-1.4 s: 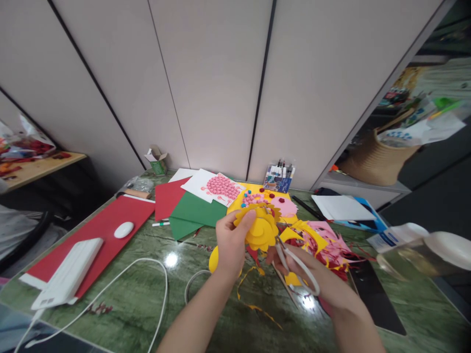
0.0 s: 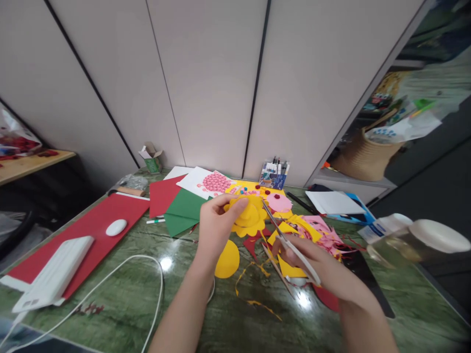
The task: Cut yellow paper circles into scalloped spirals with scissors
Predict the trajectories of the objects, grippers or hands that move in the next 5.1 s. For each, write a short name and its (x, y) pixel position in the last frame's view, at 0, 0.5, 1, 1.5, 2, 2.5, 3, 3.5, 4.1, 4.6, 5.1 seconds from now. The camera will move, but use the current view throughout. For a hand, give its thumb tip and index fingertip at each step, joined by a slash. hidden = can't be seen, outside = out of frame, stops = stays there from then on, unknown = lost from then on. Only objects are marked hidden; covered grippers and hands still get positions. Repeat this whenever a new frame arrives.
white-handled scissors: (288, 245) (290, 250) (292, 247) (293, 257) (295, 267) (299, 273) (298, 283) (299, 289) (300, 290) (302, 282) (308, 273)
yellow scalloped paper spiral: (248, 216) (247, 222) (256, 219) (251, 226) (254, 239) (252, 243) (241, 255) (237, 264) (238, 263) (253, 252) (276, 236)
left hand: (247, 201)/(245, 204) (249, 205)/(249, 205) (249, 206)/(250, 199) (246, 212)/(250, 223) (256, 219)/(245, 237) (254, 222)/(255, 237) (249, 234)/(240, 251) (249, 244)/(238, 260) (250, 245)/(234, 257) (261, 232)/(245, 246) (275, 216)/(265, 232)
right hand: (281, 251)/(278, 262) (281, 256)/(276, 262) (280, 250)/(277, 259) (282, 258)/(270, 257) (289, 274)/(281, 277) (296, 282)/(294, 294) (293, 291)/(292, 302) (297, 299)/(292, 302) (296, 295)/(290, 298) (300, 288)/(287, 296) (316, 277)/(278, 284)

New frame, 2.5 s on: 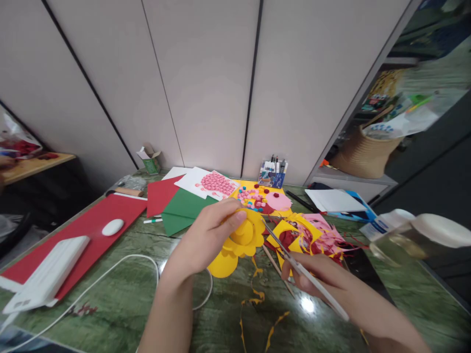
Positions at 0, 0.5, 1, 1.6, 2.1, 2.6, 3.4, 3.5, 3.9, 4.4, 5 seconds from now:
white-handled scissors: (296, 266) (295, 277) (296, 284) (298, 285) (299, 275) (304, 265) (305, 259) (305, 260) (305, 261) (304, 261) (298, 269)
yellow scalloped paper spiral: (244, 233) (233, 246) (230, 256) (231, 255) (247, 243) (270, 227) (277, 229) (277, 229) (274, 229) (266, 228) (247, 239)
left hand: (247, 212)/(248, 228) (242, 224)/(233, 243) (242, 235)/(231, 252) (244, 236)/(227, 250) (254, 223)/(238, 238) (268, 206)/(259, 223) (274, 212)/(265, 231) (274, 212)/(265, 231) (271, 210)/(261, 227) (265, 207)/(257, 223) (254, 218)/(241, 234)
right hand: (292, 274)/(290, 288) (289, 285)/(289, 297) (295, 294)/(290, 298) (293, 290)/(288, 294) (296, 281)/(284, 291) (312, 268)/(273, 278) (304, 261)/(289, 279) (305, 262)/(288, 279) (304, 263)/(288, 279) (304, 266)/(295, 284) (294, 277)/(293, 293)

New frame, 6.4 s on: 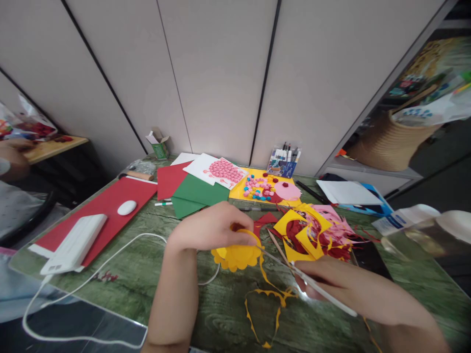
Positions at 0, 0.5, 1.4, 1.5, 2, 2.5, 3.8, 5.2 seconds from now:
white-handled scissors: (302, 277) (303, 275) (321, 252) (326, 251) (334, 252) (334, 252) (331, 256) (313, 275)
yellow scalloped paper spiral: (238, 251) (239, 248) (279, 214) (287, 214) (299, 212) (298, 214) (288, 222) (252, 246)
left hand: (259, 242)/(246, 248) (259, 240)/(248, 243) (279, 201)/(281, 191) (285, 200)/(284, 189) (292, 200)/(285, 189) (292, 201)/(286, 190) (285, 212)/(289, 198) (260, 238)/(275, 237)
right hand: (302, 286)/(301, 298) (299, 277)/(298, 289) (325, 252)/(302, 268) (331, 253)/(305, 267) (340, 255)/(306, 266) (336, 252)/(322, 270) (332, 263)/(311, 274) (313, 286)/(313, 298)

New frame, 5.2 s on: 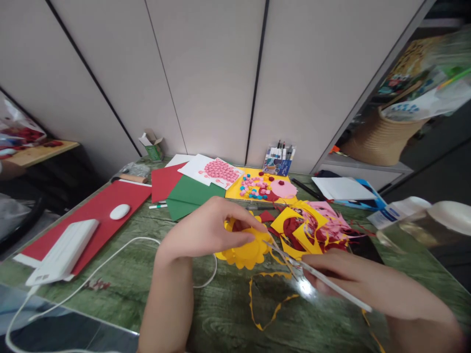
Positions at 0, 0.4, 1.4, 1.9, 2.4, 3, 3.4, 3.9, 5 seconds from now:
white-handled scissors: (309, 271) (305, 273) (318, 243) (326, 253) (331, 255) (329, 256) (328, 260) (324, 262) (318, 255)
yellow scalloped paper spiral: (246, 244) (241, 247) (271, 202) (285, 211) (298, 214) (298, 216) (291, 223) (279, 228) (273, 215)
left hand: (253, 235)/(269, 233) (252, 241)/(266, 241) (264, 195)/(269, 187) (280, 206)/(282, 192) (291, 208)/(291, 192) (289, 209)/(291, 190) (284, 212)/(290, 194) (271, 207)/(284, 193) (260, 201)/(263, 188)
right hand: (309, 282)/(310, 295) (305, 284)/(306, 295) (312, 252)/(311, 264) (329, 259)/(306, 274) (333, 255)/(303, 269) (333, 260)/(311, 273) (325, 264)/(318, 282) (321, 270)/(316, 287) (307, 264)/(310, 275)

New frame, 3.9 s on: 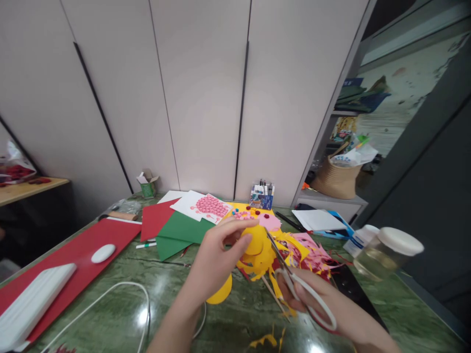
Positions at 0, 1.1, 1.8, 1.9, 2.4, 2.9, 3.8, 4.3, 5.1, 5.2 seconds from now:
white-handled scissors: (293, 277) (290, 273) (292, 279) (291, 279) (286, 283) (285, 288) (288, 280) (293, 279) stops
yellow scalloped paper spiral: (257, 249) (252, 240) (252, 247) (251, 247) (242, 249) (236, 255) (252, 241) (263, 241) stops
left hand: (250, 234)/(259, 223) (243, 229)/(245, 220) (247, 234)/(250, 224) (245, 234)/(250, 224) (238, 234)/(249, 227) (235, 238)/(250, 231) (246, 228)/(249, 216) (257, 232)/(256, 224) (261, 232)/(261, 224) (261, 232)/(261, 225)
right hand: (289, 283)/(291, 302) (282, 281)/(287, 294) (286, 284)/(288, 299) (284, 285)/(287, 298) (279, 290)/(281, 305) (280, 296)/(280, 308) (290, 285)/(278, 308) (295, 282)/(274, 299) (289, 278)/(281, 299) (290, 280)/(280, 299)

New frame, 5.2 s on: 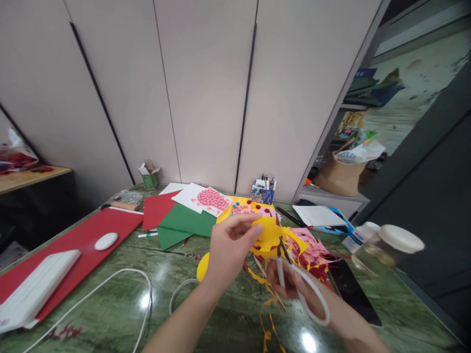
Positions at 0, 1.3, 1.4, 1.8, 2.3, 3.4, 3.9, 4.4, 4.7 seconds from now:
white-handled scissors: (291, 271) (289, 270) (288, 270) (286, 269) (283, 267) (283, 279) (282, 286) (282, 287) (288, 277)
yellow scalloped paper spiral: (267, 236) (263, 241) (264, 241) (262, 240) (255, 240) (237, 250) (230, 257) (225, 260) (235, 243)
left hand: (263, 225)/(262, 218) (258, 226)/(261, 217) (259, 227)/(262, 218) (258, 226)/(262, 218) (253, 222)/(261, 214) (243, 232)/(259, 227) (236, 243)/(259, 241) (240, 245)/(260, 242) (242, 231)/(250, 219)
right hand: (290, 273)/(279, 290) (282, 272)/(269, 281) (282, 272)/(267, 274) (280, 271)/(277, 287) (275, 271)/(272, 284) (275, 286)/(270, 293) (277, 293)/(275, 302) (277, 294)/(274, 304) (280, 282)/(277, 286)

